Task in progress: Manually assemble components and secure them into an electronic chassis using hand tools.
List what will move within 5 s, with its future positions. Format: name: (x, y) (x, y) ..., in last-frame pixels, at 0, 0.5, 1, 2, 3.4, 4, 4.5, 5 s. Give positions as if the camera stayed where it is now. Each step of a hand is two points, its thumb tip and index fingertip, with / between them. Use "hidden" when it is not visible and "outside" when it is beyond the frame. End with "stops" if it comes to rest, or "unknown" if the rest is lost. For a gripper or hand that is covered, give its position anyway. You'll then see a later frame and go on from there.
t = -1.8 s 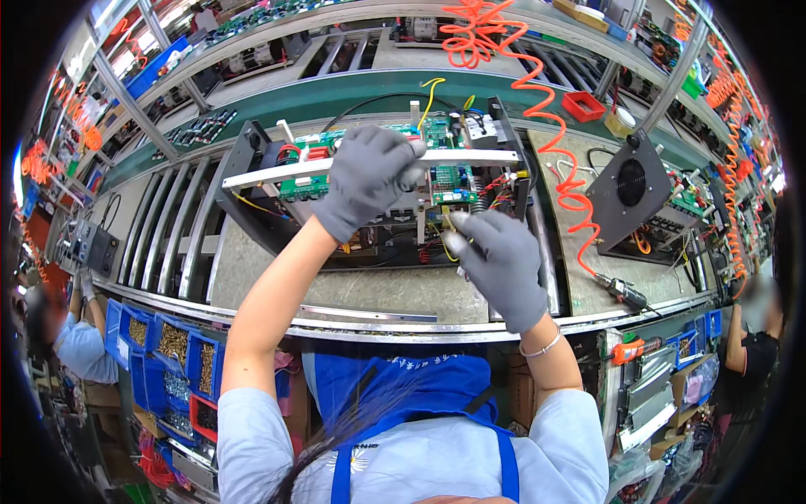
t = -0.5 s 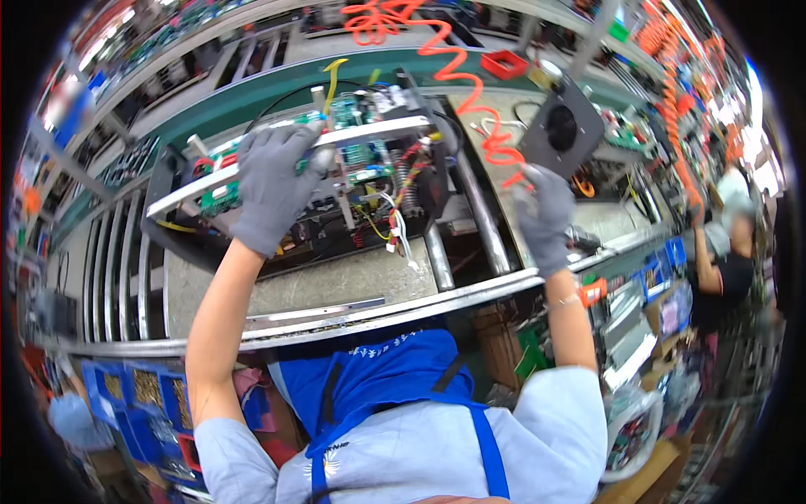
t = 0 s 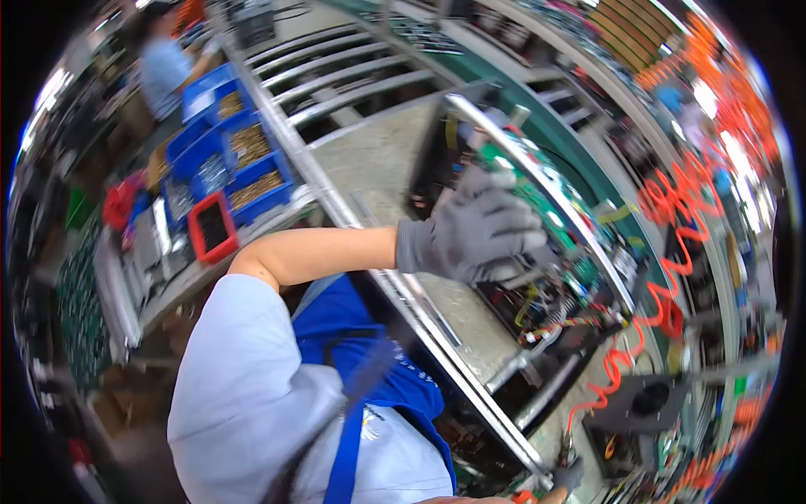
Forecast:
pneumatic screwdriver: (567, 459) (574, 450) (598, 412) (450, 81) (534, 59) (515, 23) (477, 4) (453, 2)
left hand: (520, 268)/(540, 238) (226, 218)/(221, 214) (208, 218)/(211, 213) (266, 143)/(274, 157) (461, 86)/(476, 116) (479, 127)/(470, 121) (478, 129)/(466, 124) (483, 137)/(480, 134)
right hand: (563, 467)/(580, 457) (577, 461)/(593, 460) (599, 476)/(647, 451) (510, 209)/(577, 154) (618, 140)/(647, 79) (609, 111)/(617, 55) (572, 99)/(601, 50) (552, 95)/(574, 43)

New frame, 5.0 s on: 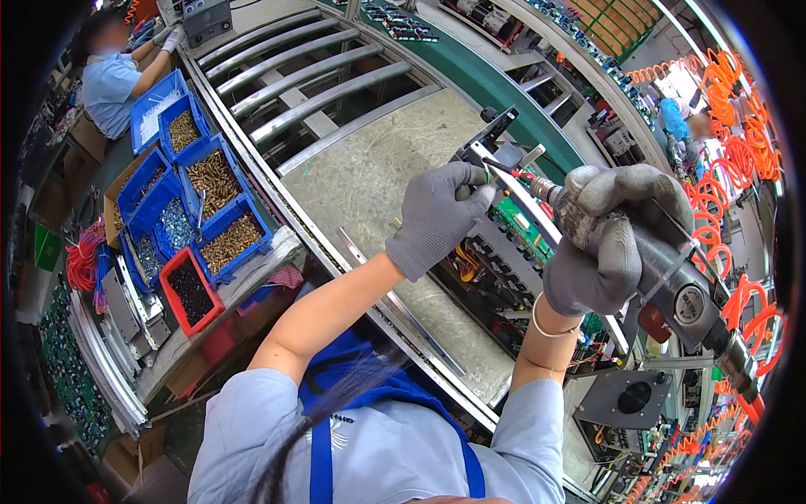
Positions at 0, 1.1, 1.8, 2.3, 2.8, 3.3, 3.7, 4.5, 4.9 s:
pneumatic screwdriver: (636, 252) (627, 111) (582, 55) (551, 52) (566, 68) (598, 474) (604, 486) (639, 476) (686, 414)
left hand: (487, 191)/(483, 184) (486, 181)/(478, 163) (500, 193)/(477, 168) (502, 190)/(472, 165) (479, 190)/(468, 177) (500, 318)/(511, 321) (555, 336)/(553, 354) (611, 391)/(601, 365) (615, 370)/(609, 330)
right hand: (619, 234)/(663, 170) (605, 77)/(606, 45) (579, 16)/(560, 15) (556, 4)/(546, 16) (581, 8)/outside (587, 489)/(650, 468) (590, 498)/(632, 482) (639, 487)/(674, 473) (697, 401)/(715, 386)

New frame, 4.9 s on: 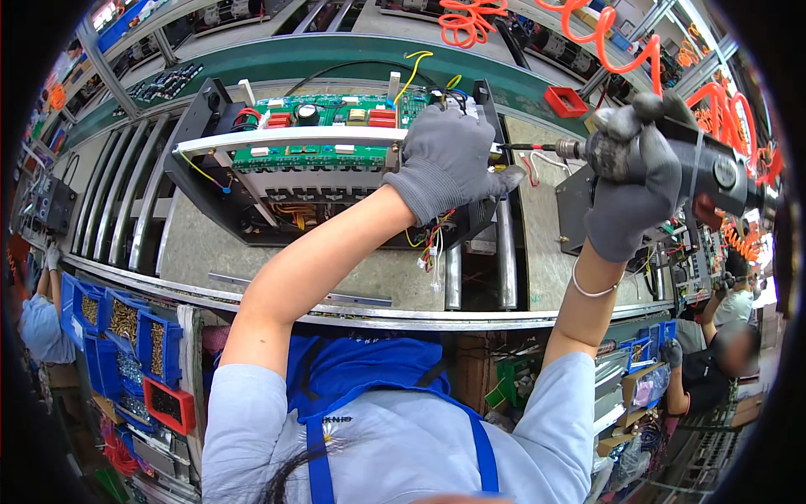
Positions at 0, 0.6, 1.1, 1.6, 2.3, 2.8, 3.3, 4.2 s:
pneumatic screwdriver: (655, 161) (582, 52) (578, 48) (576, 49) (571, 53) (654, 104) (401, 327) (350, 335)
left hand: (519, 182)/(472, 149) (514, 184)/(472, 152) (516, 181)/(475, 147) (517, 182)/(471, 149) (517, 184)/(472, 149) (530, 211)/(510, 105) (382, 303)/(381, 281) (136, 370)/(136, 365)
right hand: (654, 133)/(662, 96) (571, 9)/(563, 1) (576, 7)/outside (570, 3)/outside (558, 7)/outside (647, 100)/(614, 66) (411, 316)/(375, 318) (364, 343)/(340, 328)

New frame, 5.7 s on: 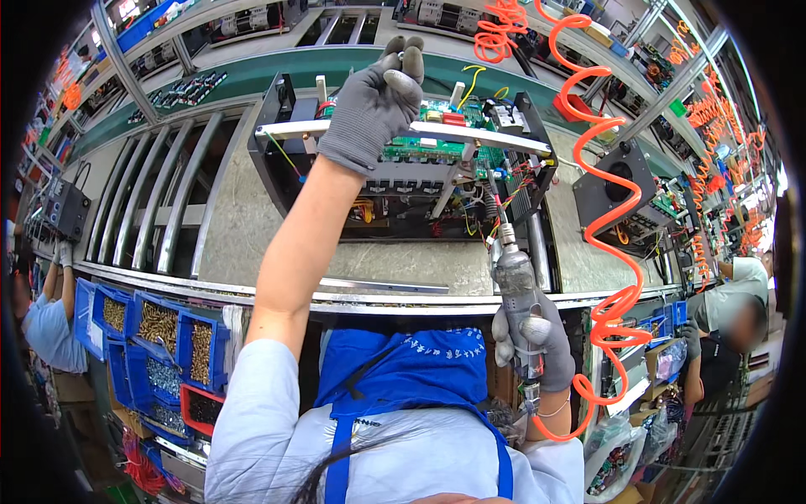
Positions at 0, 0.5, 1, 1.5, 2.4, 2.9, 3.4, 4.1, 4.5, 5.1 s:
pneumatic screwdriver: (518, 292) (516, 288) (514, 280) (512, 279) (497, 280) (501, 278) (429, 293) (362, 270) (351, 273) (309, 280)
left hand: (393, 58)/(405, 42) (409, 51)/(416, 43) (469, 88)/(479, 91) (472, 132)/(476, 128) (455, 131)/(470, 130) (455, 130)/(469, 130) (378, 58)/(391, 62) (315, 112)/(323, 106) (307, 120)/(328, 111) (304, 121)/(325, 112)
right hand: (531, 324)/(505, 290) (529, 306)/(502, 277) (516, 302)/(500, 275) (538, 282)/(494, 264) (523, 276)/(473, 259) (521, 269)/(479, 260) (438, 307)/(419, 296) (357, 275)/(350, 267) (373, 262)/(325, 258) (344, 261)/(287, 262)

